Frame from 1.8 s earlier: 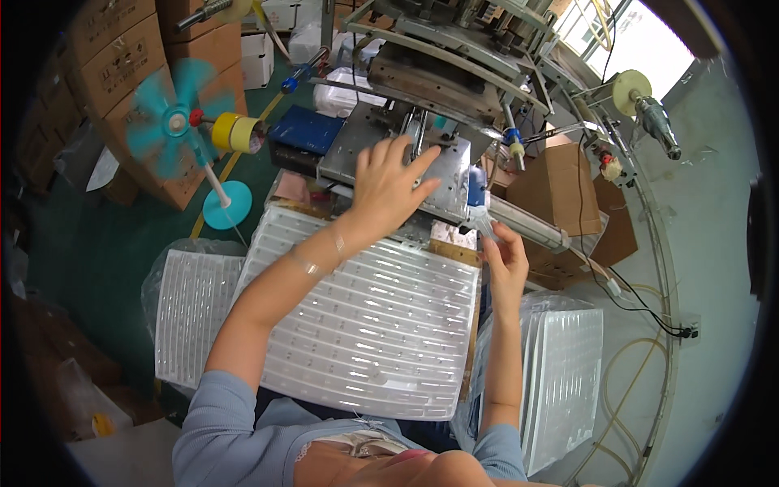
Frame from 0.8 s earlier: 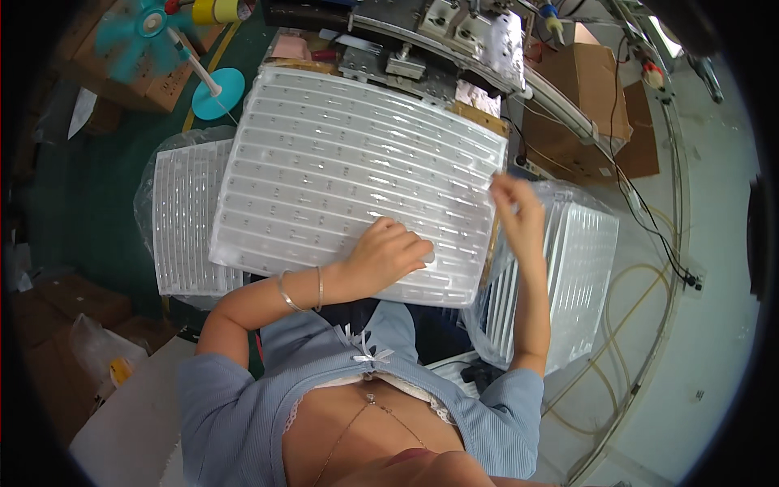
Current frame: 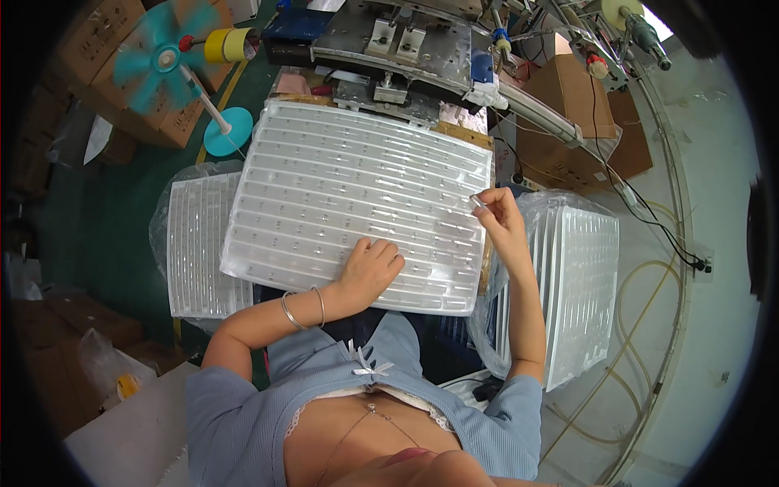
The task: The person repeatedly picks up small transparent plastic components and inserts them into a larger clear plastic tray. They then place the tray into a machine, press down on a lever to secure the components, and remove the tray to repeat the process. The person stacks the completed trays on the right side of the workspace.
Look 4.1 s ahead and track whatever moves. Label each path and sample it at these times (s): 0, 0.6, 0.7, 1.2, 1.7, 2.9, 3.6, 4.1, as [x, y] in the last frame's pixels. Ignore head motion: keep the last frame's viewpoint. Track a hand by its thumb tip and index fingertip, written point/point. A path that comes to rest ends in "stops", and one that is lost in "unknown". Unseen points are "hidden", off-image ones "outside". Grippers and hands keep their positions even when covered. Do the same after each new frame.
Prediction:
small transparent plastic cap: hidden [412, 12] [426, 16] [350, 89] [350, 162] hidden hidden hidden
small transparent plastic cap: [477, 202] [472, 80] [465, 59] [445, 21] hidden [420, 8] [225, 229] [244, 227]
small transparent plastic cap: hidden hidden hidden hidden [457, 266] [482, 74] [446, 22] hidden
left hand: [389, 274]/[399, 260] [428, 37]/[421, 22] [435, 39]/[430, 24] [346, 87]/[343, 77] [337, 149]/[354, 143] [441, 49]/[429, 29] [226, 227]/[227, 223] [252, 240]/[248, 241]
right hand: [477, 210]/[480, 202] [464, 89]/[469, 78] [458, 65]/[464, 55] [447, 42]/[461, 25] [470, 276]/[459, 263] [480, 84]/[487, 76] [463, 59]/[482, 46] [536, 193]/[538, 185]

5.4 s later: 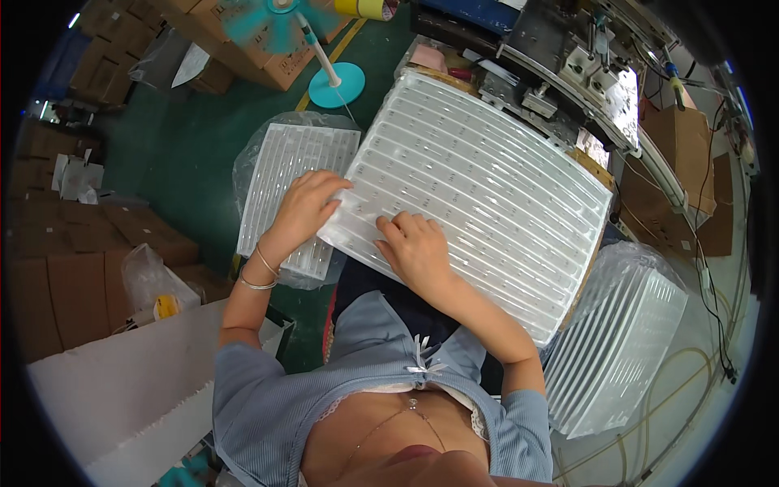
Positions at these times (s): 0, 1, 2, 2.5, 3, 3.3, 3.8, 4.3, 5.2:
small transparent plastic cap: [601, 39] [601, 39] [511, 39] [324, 175] [348, 217] [348, 226] hidden hidden hidden
small transparent plastic cap: [382, 231] [567, 152] [608, 30] hidden hidden hidden [570, 17] [578, 22] [379, 229]
small transparent plastic cap: hidden hidden hidden hidden [367, 229] [679, 189] [615, 167] [619, 58] hidden
left hand: [336, 207]/[349, 188] [353, 218]/[363, 206] [506, 50]/[512, 28] [326, 180]/[325, 168] [347, 229]/[354, 214] [345, 235]/[351, 211] [430, 123]/[436, 91] [578, 48]/[582, 28] [370, 247]/[380, 233]
right hand: [380, 245]/[380, 225] [581, 172]/[582, 158] [604, 59]/[605, 52] [490, 178]/[494, 153] [385, 238]/[377, 226] [672, 195]/[680, 187] [620, 179]/[623, 164] [614, 68]/[619, 60] [407, 255]/[406, 239]

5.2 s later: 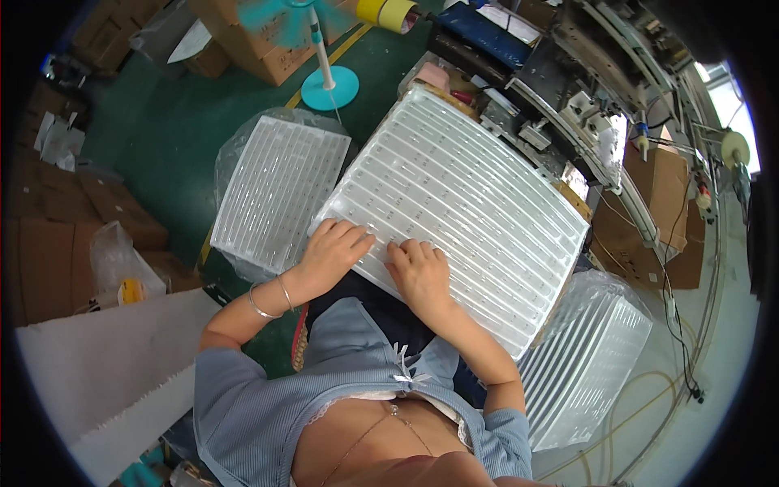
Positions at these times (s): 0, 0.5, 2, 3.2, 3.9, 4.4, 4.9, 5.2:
large clear ribbed plastic tray: [453, 217] [453, 217] [457, 225] [468, 223] stops
small transparent plastic cap: [368, 236] [372, 255] [372, 255] hidden hidden hidden hidden hidden
small transparent plastic cap: hidden hidden [329, 190] hidden hidden [474, 180] [398, 254] [423, 261]
small transparent plastic cap: [393, 250] [536, 216] [600, 91] [600, 91] [544, 113] [527, 191] [407, 261] [430, 266]
small transparent plastic cap: hidden hidden hidden [571, 197] [621, 87] [611, 86] stops
left hand: [358, 253]/[369, 240] [343, 186]/[347, 167] [330, 173]/[335, 179] [531, 113]/[541, 94] [540, 105]/[545, 99] [522, 201]/[527, 170] [393, 267]/[406, 257] [409, 274]/[428, 262]
right hand: [393, 265]/[393, 249] [521, 218]/[531, 214] [633, 187]/[647, 181] [535, 205]/[540, 199] [597, 97]/[600, 94] [588, 175]/[604, 165] [445, 293]/[448, 277] [444, 289]/[450, 275]

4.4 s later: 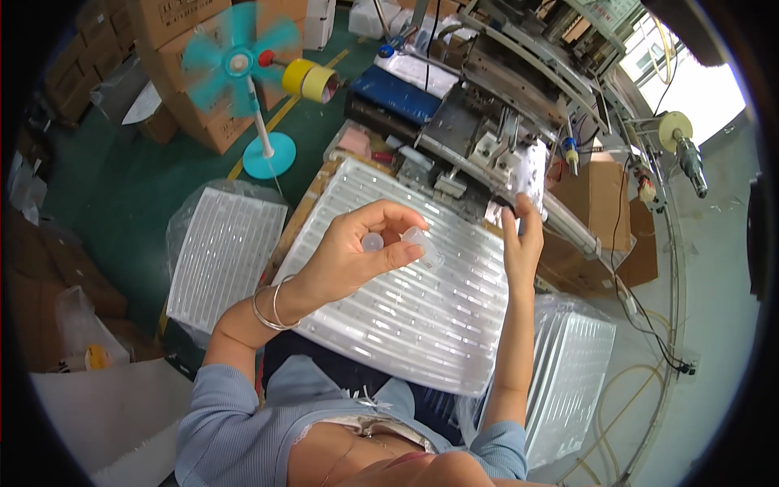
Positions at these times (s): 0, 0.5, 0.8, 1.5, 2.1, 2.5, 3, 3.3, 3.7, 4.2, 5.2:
small transparent plastic cap: [372, 242] [332, 314] [356, 318] hidden hidden hidden hidden hidden hidden hidden hidden
small transparent plastic cap: [421, 245] [340, 320] [361, 322] hidden hidden hidden hidden hidden hidden hidden hidden
small transparent plastic cap: [509, 124] [509, 124] [509, 124] [509, 124] [518, 116] [438, 203] hidden hidden hidden hidden hidden
small transparent plastic cap: hidden [380, 334] [387, 325] [508, 264] [550, 166] [504, 120] hidden hidden hidden [492, 110] [386, 231]
small transparent plastic cap: hidden hidden hidden hidden hidden hidden hidden hidden hidden [391, 342] [512, 128]
left hand: [418, 254]/[422, 224] [329, 327]/[340, 316] [345, 332]/[361, 318] [346, 347]/[357, 337] [517, 156]/[519, 139] [456, 226]/[460, 220] [493, 381]/[515, 389] [501, 443]/[516, 453] [489, 440]/[511, 448] [431, 201]/[448, 184] [369, 260]/[380, 237]
right hand: [505, 210]/[521, 196] [384, 344]/[383, 330] [382, 341]/[384, 328] [502, 280]/[508, 272] [540, 186]/[547, 175] [510, 136]/[519, 127] [483, 289]/[486, 275] [470, 318]/[472, 307] [440, 349]/[441, 335] [403, 351]/[397, 341] [510, 147]/[526, 135]

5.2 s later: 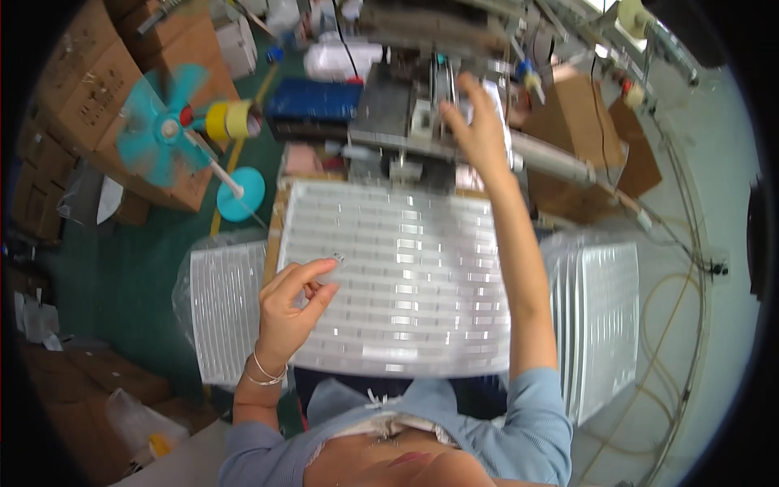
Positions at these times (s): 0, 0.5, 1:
small transparent plastic cap: [333, 262] [389, 352] [409, 352]
small transparent plastic cap: hidden [416, 348] [486, 272]
left hand: [337, 288]/[337, 264] [375, 360]/[387, 345] [398, 362]/[412, 345]
right hand: [449, 107]/[461, 86] [432, 357]/[419, 349] [482, 279]/[485, 265]

